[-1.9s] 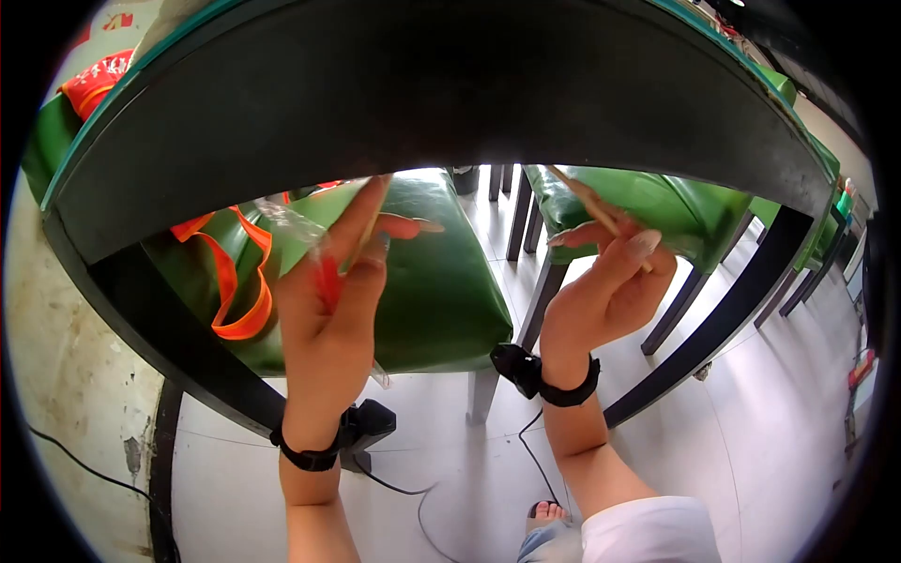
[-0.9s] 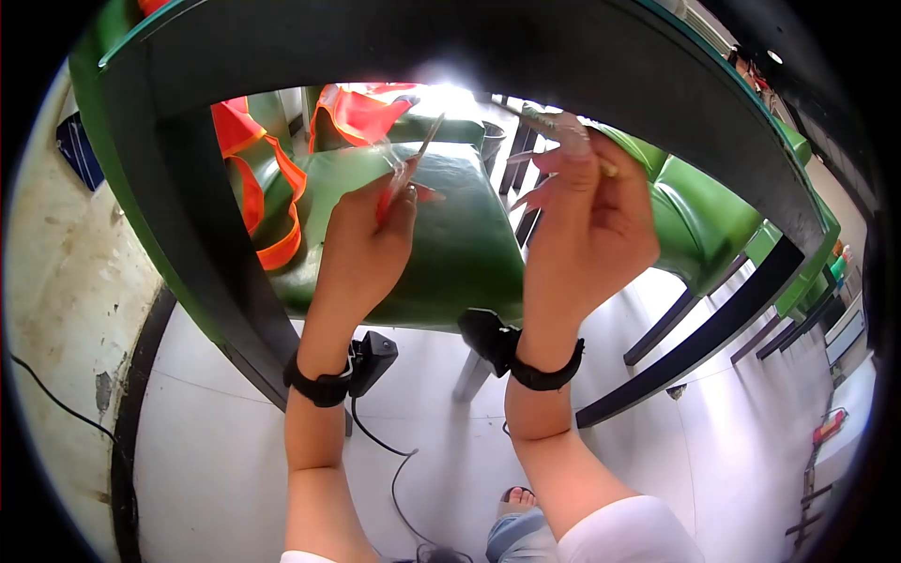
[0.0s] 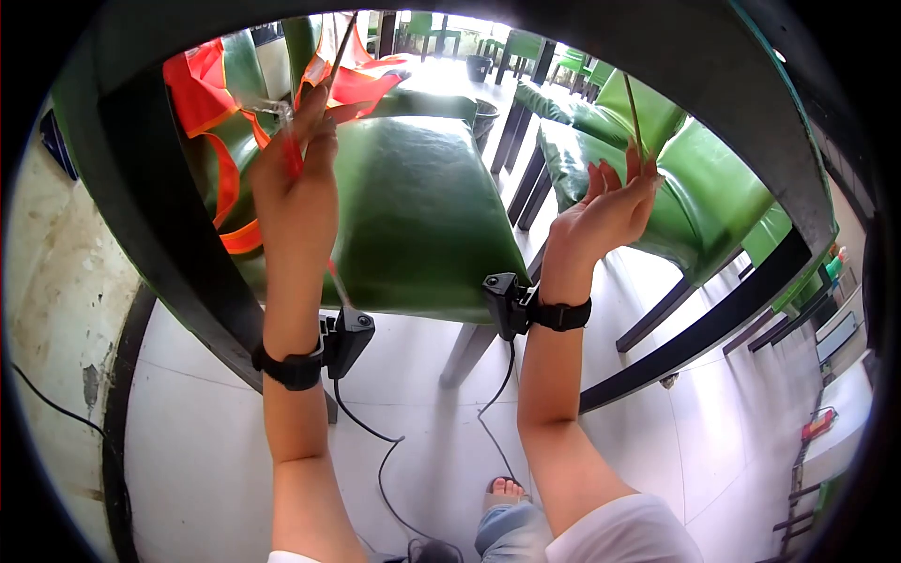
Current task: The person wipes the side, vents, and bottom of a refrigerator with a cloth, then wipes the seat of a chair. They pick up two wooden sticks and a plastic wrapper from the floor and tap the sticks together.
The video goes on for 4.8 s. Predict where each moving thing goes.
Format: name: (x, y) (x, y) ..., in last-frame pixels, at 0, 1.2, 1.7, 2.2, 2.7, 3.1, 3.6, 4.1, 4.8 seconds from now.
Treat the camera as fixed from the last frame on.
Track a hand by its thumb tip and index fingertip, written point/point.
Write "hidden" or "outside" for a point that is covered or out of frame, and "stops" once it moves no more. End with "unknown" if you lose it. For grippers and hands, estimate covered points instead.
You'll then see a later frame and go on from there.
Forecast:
wooden chopstick: (336, 63) (248, 79) (222, 86) (76, 244) (141, 128) (158, 113) (266, 98) (245, 63) (328, 69)
wooden chopstick: (635, 120) (472, 62) (452, 99) (362, 107) (314, 111) (323, 91) (453, 81) (544, 90) (526, 79)
clear and red plastic wrapper: (291, 155) (212, 173) (147, 271) hidden (142, 224) (165, 219) (269, 151) (233, 159) (296, 149)
left hand: (326, 130)/(324, 93) (248, 129)/(246, 84) (174, 220)/(193, 112) (45, 407)/(48, 310) (129, 237)/(131, 163) (150, 237)/(155, 125) (263, 151)/(270, 94) (215, 183)/(236, 85) (290, 160)/(308, 91)
right hand: (657, 178)/(646, 154) (539, 95)/(492, 81) (646, 231)/(563, 185) (465, 236)/(474, 192) (378, 209)/(388, 177) (364, 170)/(357, 137) (586, 129)/(553, 100) (642, 174)/(576, 132) (608, 151)/(565, 115)

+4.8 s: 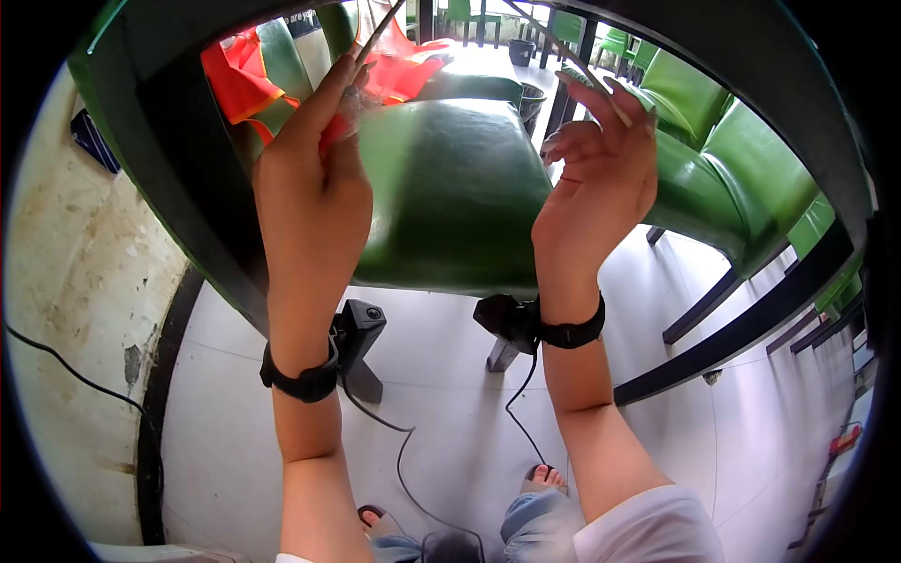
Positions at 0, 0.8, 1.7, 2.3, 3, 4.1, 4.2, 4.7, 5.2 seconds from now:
wooden chopstick: (366, 49) hidden (353, 42) (374, 56) (467, 80) (467, 103) stops
clear and red plastic wrapper: (339, 127) (350, 186) (356, 74) (361, 90) (434, 124) (434, 141) stops
left hand: (334, 137)/(348, 71) (338, 64)/(352, 48) (358, 70)/(353, 52) (365, 80)/(366, 61) (440, 122)/(444, 97) (439, 145)/(450, 117) stops
right hand: (652, 126)/(607, 90) (575, 61)/(564, 48) (482, 69)/(471, 49) (541, 68)/(517, 48) (533, 77)/(517, 94) (559, 58)/(556, 55) (564, 45)/(561, 46) (578, 59)/(571, 56) (569, 89)/(561, 80)

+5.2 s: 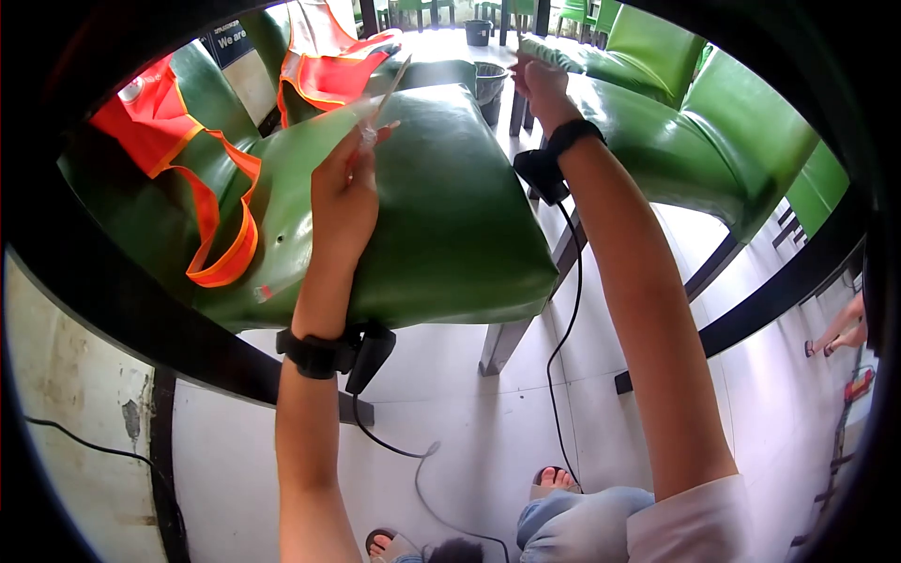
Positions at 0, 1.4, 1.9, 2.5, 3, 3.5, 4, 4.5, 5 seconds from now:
wooden chopstick: (387, 94) (387, 101) (376, 106) (362, 112) (414, 391) (380, 451) (388, 372) (427, 367) (417, 362)
wooden chopstick: (518, 35) hidden hidden (551, 149) (459, 494) (479, 408) (474, 356) (487, 384) (507, 377)
clear and red plastic wrapper: (360, 149) (369, 141) (302, 266) (320, 258) (349, 404) (377, 488) (381, 424) (400, 412) (389, 391)
left hand: (365, 148)/(374, 113) (368, 145)/(376, 117) (370, 149)/(371, 120) (370, 158)/(365, 129) (378, 471)/(394, 435) (370, 498)/(377, 475) (375, 422)/(391, 390) (398, 412)/(413, 387) (400, 384)/(410, 353)
right hand: (523, 58)/(513, 49) (506, 4)/(501, 16) (473, 38)/(467, 39) (595, 210)/(566, 208) (480, 468)/(479, 466) (501, 441)/(504, 444) (484, 404)/(478, 403) (486, 433)/(487, 449) (518, 430)/(515, 445)

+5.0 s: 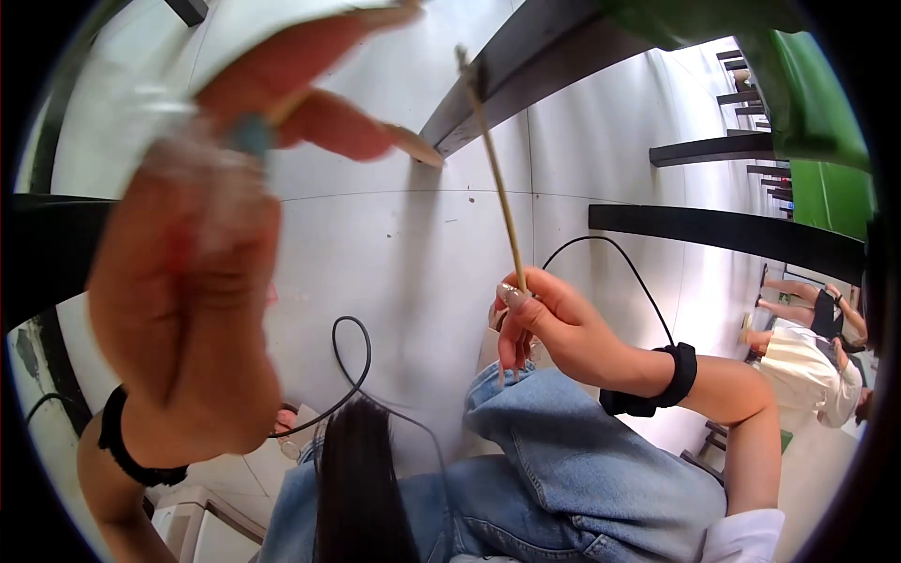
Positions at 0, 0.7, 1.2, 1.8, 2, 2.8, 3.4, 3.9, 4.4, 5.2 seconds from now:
wooden chopstick: (289, 106) (82, 93) (397, 168) (564, 215) (660, 121) (633, 119) (656, 88) hidden hidden (661, 62)
wooden chopstick: (497, 176) outside (387, 262) (650, 181) (699, 133) (650, 127) (664, 101) (697, 100) (729, 101) (672, 74)
clear and red plastic wrapper: (190, 225) (188, 276) (394, 274) (528, 274) (590, 273) (570, 213) (587, 191) (652, 165) (636, 160) (599, 185)
left hand: (225, 190)/(269, 79) (85, 152)/(128, 95) (337, 289)/(360, 256) (521, 272)/(532, 265) (651, 165)/(647, 164) (623, 133)/(622, 139) (633, 110)/(642, 110) (695, 66)/(702, 74) (681, 62)/(689, 66) (646, 93)/(647, 102)
right hand: (513, 290)/(497, 314) (542, 42)/(439, 34) (484, 340)/(480, 347) (653, 220)/(641, 227) (689, 156)/(671, 151) (661, 161)/(641, 158) (667, 138)/(647, 139) (717, 111)/(693, 116) (718, 121)/(694, 111) (669, 113)/(645, 112)

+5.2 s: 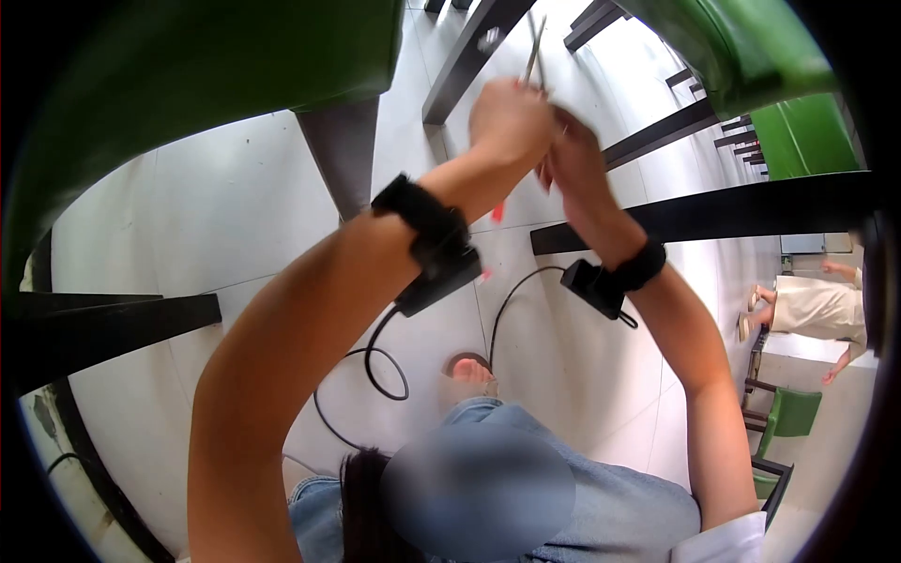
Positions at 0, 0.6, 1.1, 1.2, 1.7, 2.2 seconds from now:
wooden chopstick: (532, 59) (428, 272) (256, 372) (235, 357) (294, 364) (234, 296)
wooden chopstick: (541, 68) (477, 256) (363, 292) (354, 259) (330, 335) (278, 277)
clear and red plastic wrapper: (498, 213) (366, 396) (262, 424) (253, 408) (302, 421) (237, 346)
left hand: (522, 99)/(532, 107) (415, 316)/(410, 316) (267, 422)/(268, 422) (256, 404)/(260, 405) (305, 416)/(312, 433) (248, 338)/(263, 349)
right hand: (548, 111)/(525, 120) (488, 299)/(491, 306) (411, 320)/(419, 315) (389, 294)/(402, 299) (368, 377)/(392, 380) (305, 314)/(329, 327)

